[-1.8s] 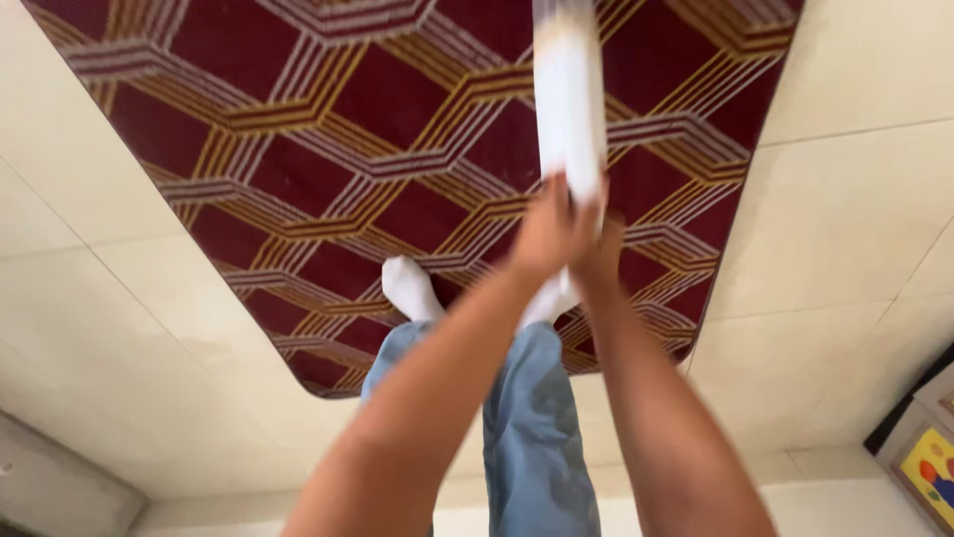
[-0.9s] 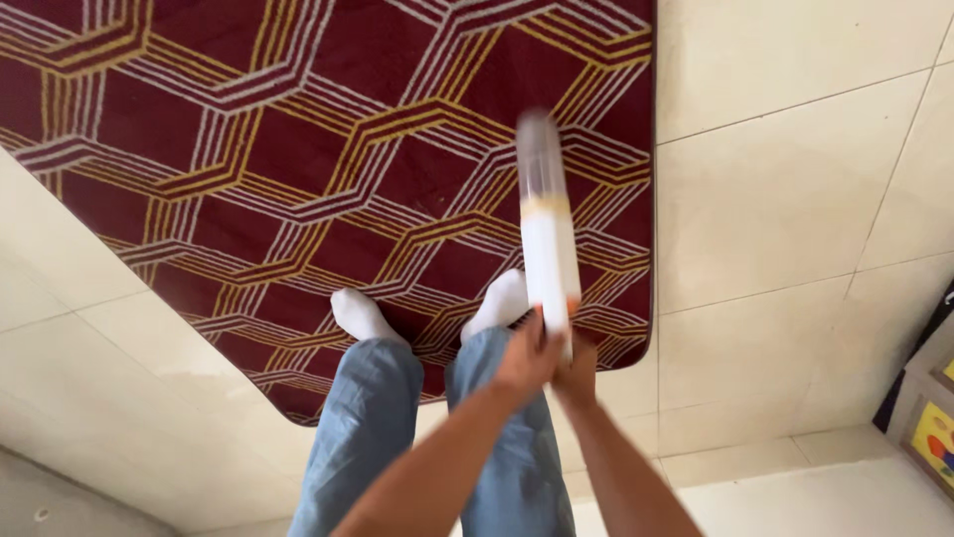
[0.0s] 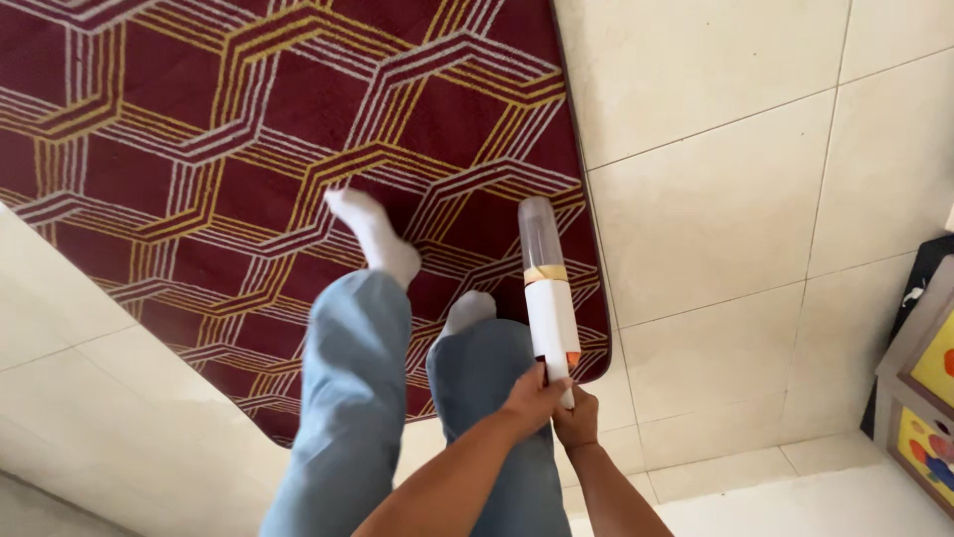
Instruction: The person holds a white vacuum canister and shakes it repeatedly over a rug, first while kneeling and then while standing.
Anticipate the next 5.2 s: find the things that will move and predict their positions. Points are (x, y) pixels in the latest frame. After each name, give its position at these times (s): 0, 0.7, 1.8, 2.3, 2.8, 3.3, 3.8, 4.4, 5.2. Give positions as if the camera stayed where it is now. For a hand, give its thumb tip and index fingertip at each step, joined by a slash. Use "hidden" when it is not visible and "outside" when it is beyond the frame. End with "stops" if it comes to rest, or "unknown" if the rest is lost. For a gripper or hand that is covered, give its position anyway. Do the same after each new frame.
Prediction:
white handheld vacuum: (550, 304) (523, 183) (395, 44) (436, 121) outside (400, 188) (168, 35) (158, 108) (34, 110)
left hand: (567, 374)/(561, 362) (539, 254)/(525, 248) (409, 112)/(405, 103) (463, 174)/(468, 171) (279, 6)/(308, 3) (433, 244)/(433, 236) (217, 80)/(217, 69) (223, 125)/(219, 119) (81, 148)/(67, 135)
right hand: (550, 383)/(552, 375) (525, 280)/(522, 291) (436, 167)/(445, 167) (491, 211)/(496, 214) (334, 28)/(370, 45) (456, 269)/(464, 266) (284, 134)/(302, 112) (226, 146)/(249, 122) (120, 160)/(153, 152)

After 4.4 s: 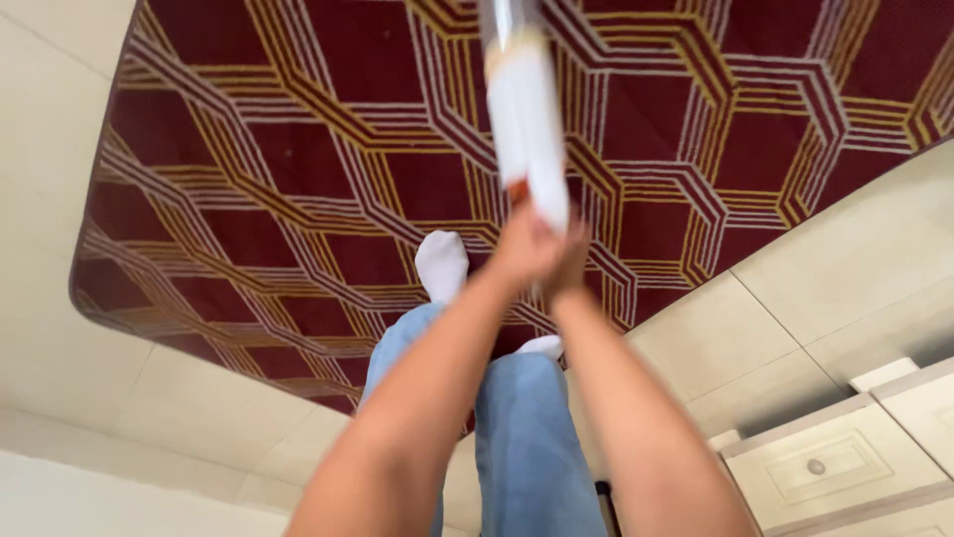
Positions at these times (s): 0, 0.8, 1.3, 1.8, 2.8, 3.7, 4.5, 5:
white handheld vacuum: (525, 116) outside (444, 185) outside (450, 65) (503, 157) (617, 154) outside
left hand: (576, 235)/(568, 215) (505, 135)/(488, 82) (490, 271)/(467, 239) (428, 1)/outside (436, 170)/(438, 116) (529, 224)/(518, 206) (645, 216)/(634, 211) outside
right hand: (539, 216)/(549, 198) (472, 121)/(475, 119) (448, 285)/(458, 287) (406, 20)/(389, 41) (410, 200)/(415, 209) (474, 261)/(481, 242) (594, 261)/(609, 242) outside

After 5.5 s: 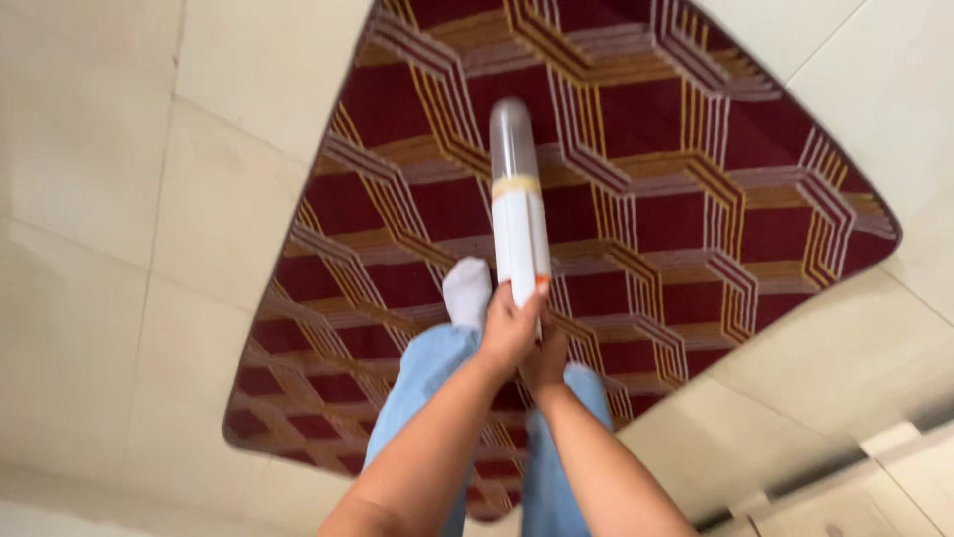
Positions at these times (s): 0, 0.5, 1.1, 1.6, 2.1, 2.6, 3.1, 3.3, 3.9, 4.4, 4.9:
white handheld vacuum: (519, 228) (571, 179) (632, 93) (600, 305) (666, 265) (727, 249) (634, 369) (677, 332) (672, 378) (818, 316) (691, 328)
left hand: (544, 284)/(541, 281) (601, 233)/(592, 229) (654, 124)/(639, 150) (624, 358)/(605, 360) (678, 320)/(652, 326) (725, 308)/(698, 310) (658, 421)/(629, 412) (689, 390)/(659, 387) (697, 438)/(659, 425) (820, 361)/(782, 364) (724, 383)/(711, 382)
right hand: (516, 316)/(519, 299) (570, 270)/(575, 248) (610, 171)/(602, 179) (573, 382)/(577, 369) (627, 347)/(633, 325) (670, 326)/(666, 312) (593, 428)/(591, 412) (629, 399)/(629, 384) (618, 434)/(617, 421) (745, 364)/(740, 347) (676, 396)/(675, 378)

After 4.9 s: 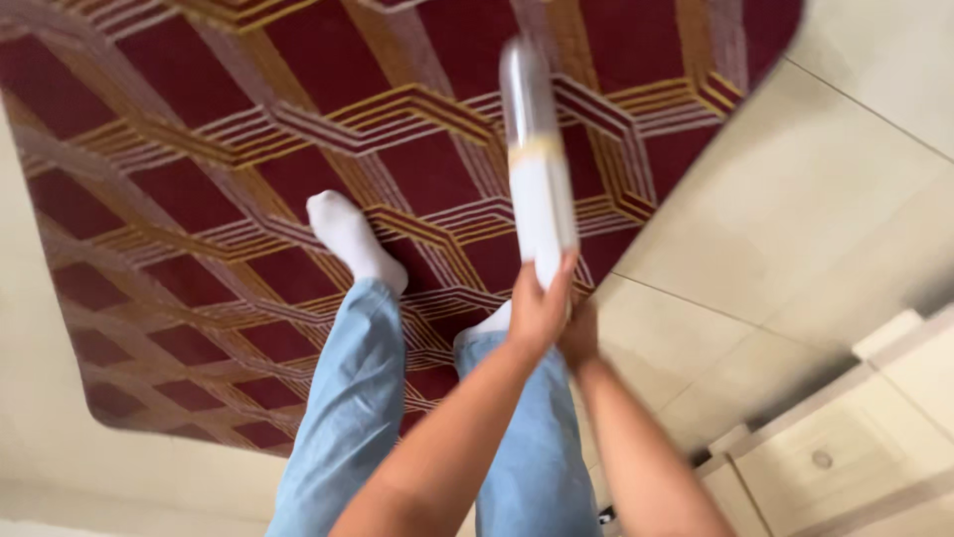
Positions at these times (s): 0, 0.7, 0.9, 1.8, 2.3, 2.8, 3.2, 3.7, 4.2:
white handheld vacuum: (541, 200) (421, 212) outside outside (447, 32) outside outside (431, 115) outside
left hand: (571, 258)/(568, 265) (426, 258)/(430, 265) outside/(322, 27) (211, 68)/(257, 71) (520, 136)/(533, 134) (419, 118)/(424, 106) (307, 34)/(305, 18) (492, 192)/(488, 178) outside
right hand: (546, 298)/(548, 277) (468, 302)/(461, 294) (348, 84)/(364, 83) outside (520, 104)/(550, 122) (387, 15)/(414, 56) (364, 52)/(374, 58) (513, 176)/(516, 178) outside

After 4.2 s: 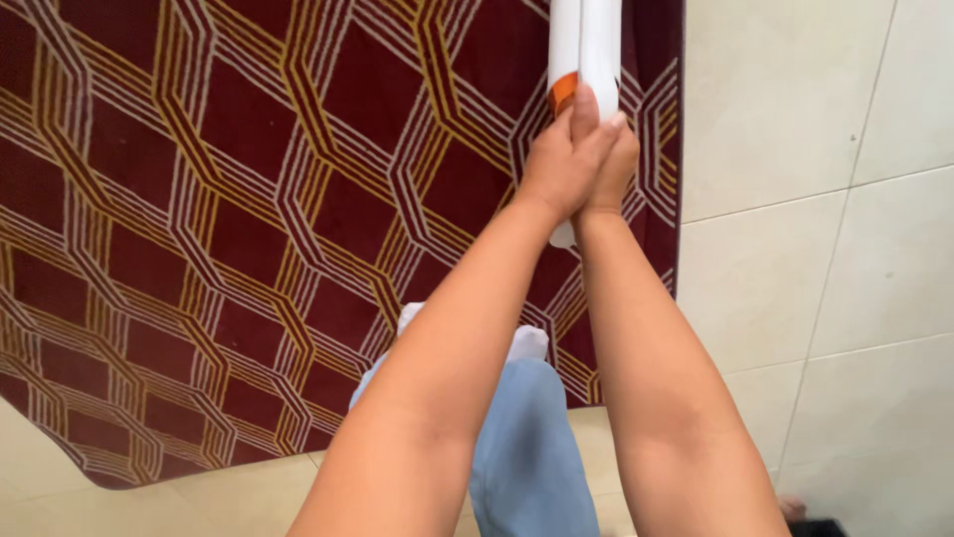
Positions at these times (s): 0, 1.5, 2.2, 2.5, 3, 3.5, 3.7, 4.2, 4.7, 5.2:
white handheld vacuum: (584, 42) (551, 63) (518, 165) (511, 184) (484, 171) (505, 273) (494, 113) (502, 233) (506, 210) (502, 49)
left hand: (609, 131)/(596, 119) (578, 151)/(569, 146) (535, 234)/(538, 224) (528, 267)/(526, 238) (489, 389)/(482, 364) (477, 327)/(480, 312) (476, 315)/(480, 293) (463, 282)/(468, 260) (455, 255)/(457, 231) (459, 162)/(439, 138)
right hand: (559, 132)/(554, 133) (540, 152)/(537, 167) (529, 239)/(505, 242) (517, 261)/(503, 260) (507, 238)/(498, 266) (516, 344)/(509, 371) (524, 172)/(509, 209) (523, 309)/(510, 327) (526, 287)/(511, 306) (514, 118)/(502, 157)

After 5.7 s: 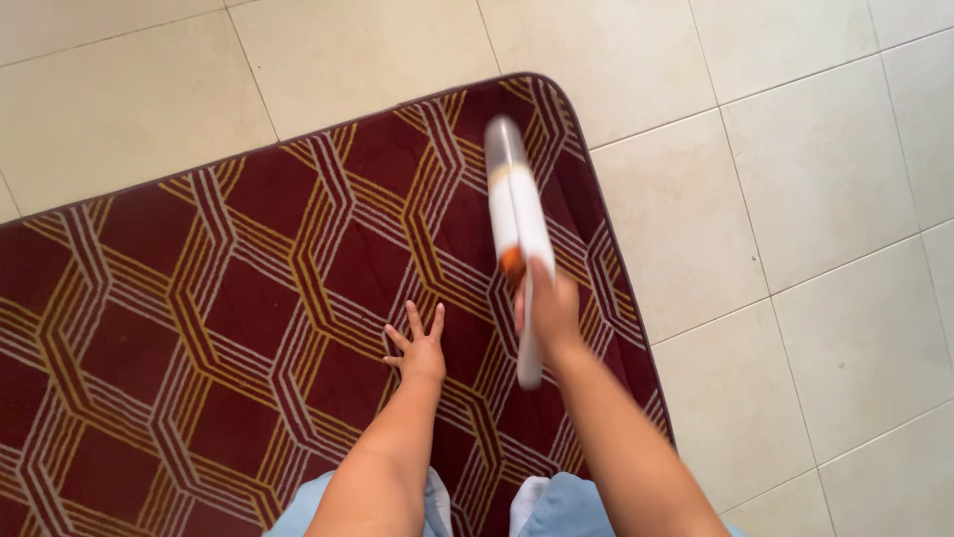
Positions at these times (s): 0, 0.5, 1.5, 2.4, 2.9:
white handheld vacuum: (519, 216) (571, 338) (525, 199) (463, 237) (443, 303)
left hand: (416, 363)/(440, 301) (439, 344)/(447, 273) (414, 337)/(445, 275) (414, 336)/(449, 273) (295, 373)/(276, 307)
right hand: (538, 261)/(525, 290) (598, 404)/(597, 390) (547, 256)/(560, 227) (494, 299)/(501, 264) (492, 367)/(487, 337)

